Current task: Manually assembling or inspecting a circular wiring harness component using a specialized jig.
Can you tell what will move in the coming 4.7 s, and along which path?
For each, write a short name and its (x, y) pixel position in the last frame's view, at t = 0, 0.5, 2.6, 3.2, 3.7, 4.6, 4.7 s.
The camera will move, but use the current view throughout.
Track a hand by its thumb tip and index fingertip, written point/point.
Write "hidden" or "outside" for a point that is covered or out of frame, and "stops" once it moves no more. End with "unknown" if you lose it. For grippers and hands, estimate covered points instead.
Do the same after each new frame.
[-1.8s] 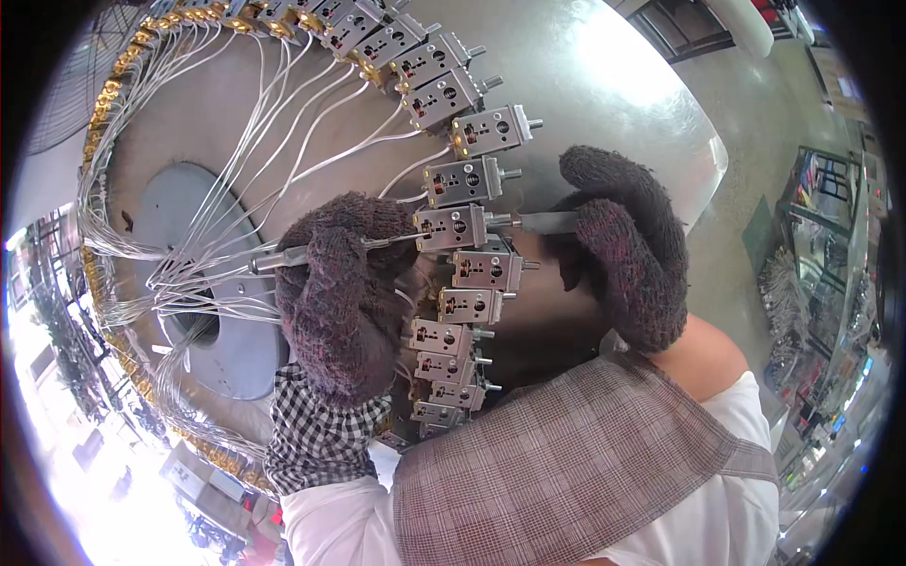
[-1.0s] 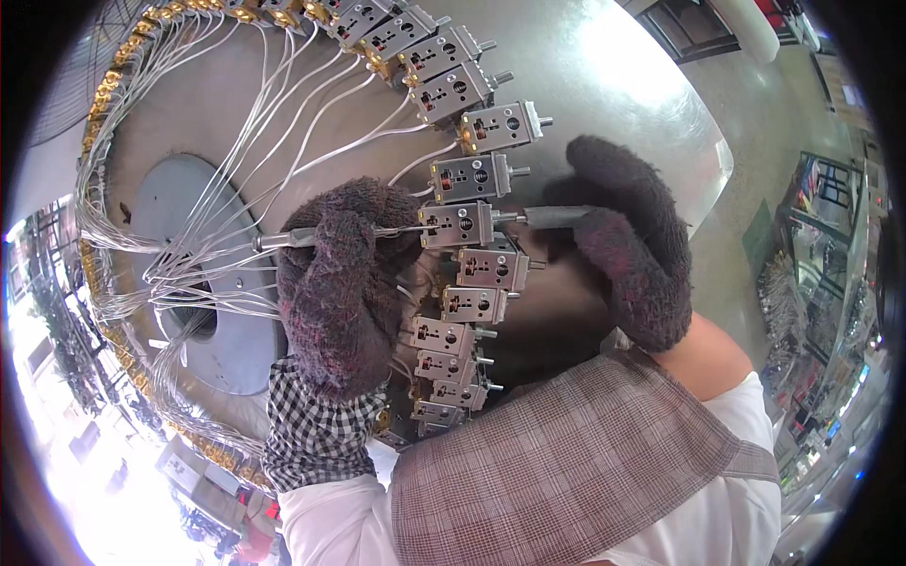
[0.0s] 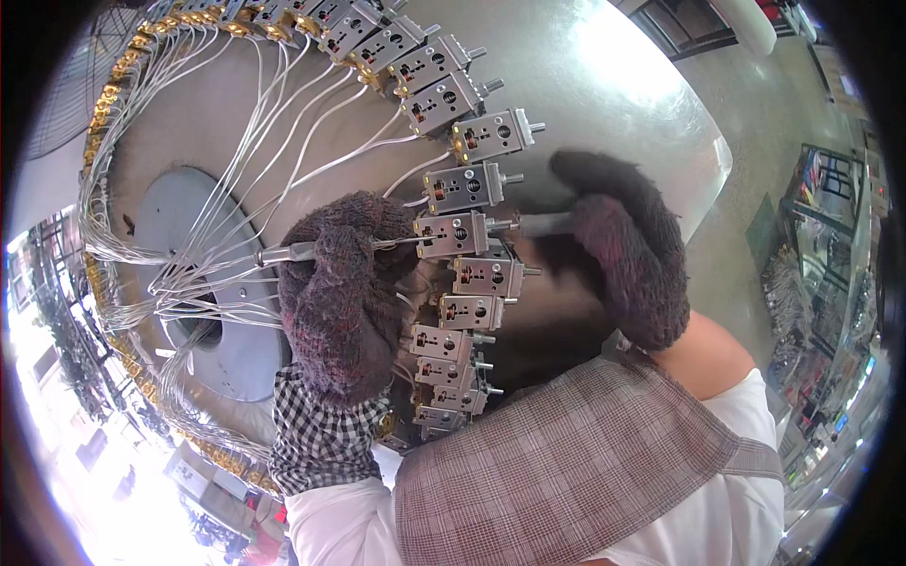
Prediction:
slim silver screwdriver: (337, 249) (332, 265) (331, 266) (340, 278) (344, 273) (445, 374) (459, 358)
gray-handled screwdriver: (548, 225) (544, 234) (530, 239) (551, 247) (552, 242) (614, 334) (612, 327)
metal thermostat with capillary tube: (487, 277) (487, 277) (487, 277) (487, 277) (487, 277) (505, 298) (508, 294)
left hand: (329, 242)/(355, 210) (329, 258)/(355, 225) (329, 255)/(355, 224) (334, 271)/(370, 235) (332, 270)/(370, 229) (445, 377)/(471, 336) (464, 355)/(485, 320)
right hand: (577, 203)/(556, 172) (580, 203)/(548, 189) (556, 229)/(549, 186) (596, 215)/(564, 197) (608, 225)/(577, 180) (663, 329)/(646, 287) (653, 323)/(641, 285)

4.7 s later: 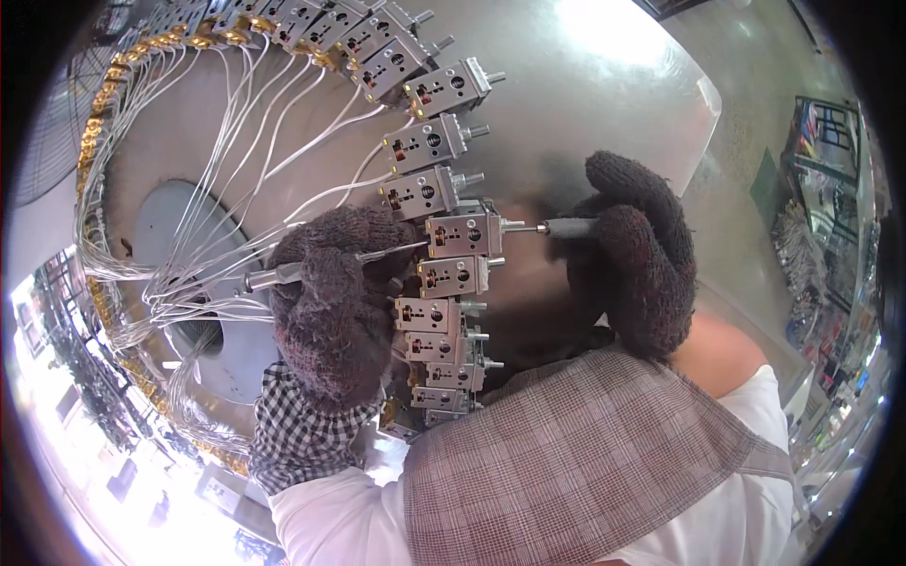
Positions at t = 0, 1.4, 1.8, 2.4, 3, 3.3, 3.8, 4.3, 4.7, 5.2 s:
slim silver screwdriver: (331, 265) (372, 227) (436, 197) (450, 199) (437, 203) (434, 203) (418, 215) (359, 247) (388, 292) (422, 330)
gray-handled screwdriver: (566, 228) (557, 212) (605, 196) (630, 195) (619, 200) (620, 199) (629, 207) (518, 324) (550, 387) (619, 327)
left hand: (322, 252)/(373, 223) (376, 221)/(391, 188) (437, 201)/(436, 161) (448, 191)/(456, 165) (447, 203)/(443, 169) (434, 199)/(440, 166) (398, 201)/(422, 176) (346, 229)/(382, 207) (385, 275)/(414, 248) (407, 316)/(445, 280)
right hand: (621, 211)/(597, 169) (609, 202)/(580, 166) (650, 169)/(621, 154) (680, 186)/(651, 153) (659, 190)/(631, 160) (660, 174)/(629, 159) (669, 202)/(641, 165) (589, 294)/(542, 218) (618, 372)/(567, 277) (667, 322)/(640, 275)

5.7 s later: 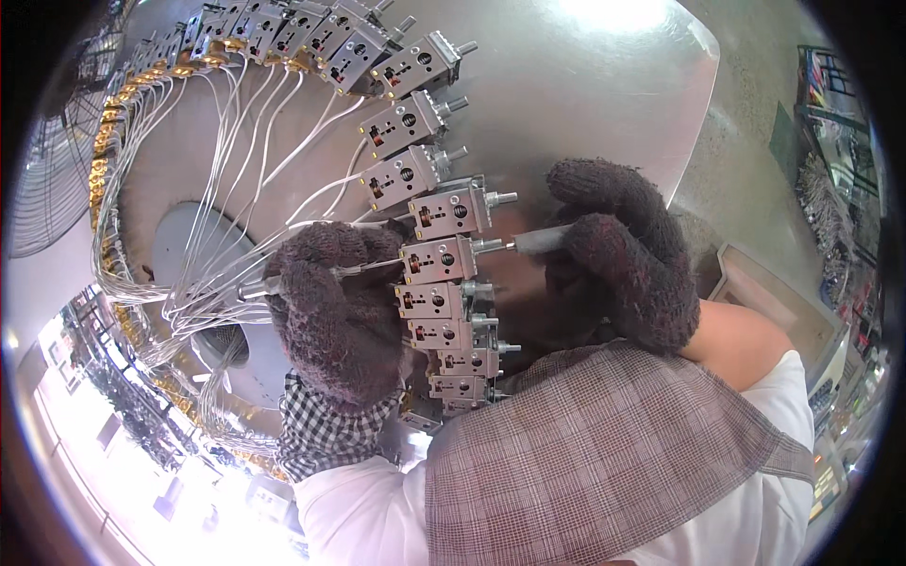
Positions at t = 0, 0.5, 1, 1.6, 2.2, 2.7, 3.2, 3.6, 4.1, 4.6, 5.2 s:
slim silver screwdriver: (323, 276) (257, 306) (234, 329) (257, 327) (268, 347) (254, 335) (253, 329) (239, 330) (198, 435) outside outside
gray-handled screwdriver: (539, 241) (472, 267) (426, 293) (444, 288) (458, 311) (440, 300) (452, 286) (430, 296) (336, 501) outside hidden
metal thermostat with capillary tube: (437, 260) (430, 267) (426, 271) (429, 269) (434, 270) (430, 270) (431, 269) (430, 269) (421, 292) (403, 376) hidden
left hand: (282, 278)/(342, 231) (234, 303)/(288, 266) (225, 326)/(273, 291) (253, 325)/(300, 292) (265, 345)/(306, 307) (246, 330)/(291, 297) (248, 326)/(292, 289) (227, 328)/(270, 296) (180, 428)/(207, 409) outside outside
right hand: (592, 227)/(560, 184) (504, 279)/(483, 230) (467, 295)/(445, 254) (489, 270)/(468, 227) (485, 303)/(473, 256) (484, 288)/(463, 238) (488, 294)/(449, 250) (460, 279)/(450, 228) (382, 536)/(335, 453) outside outside

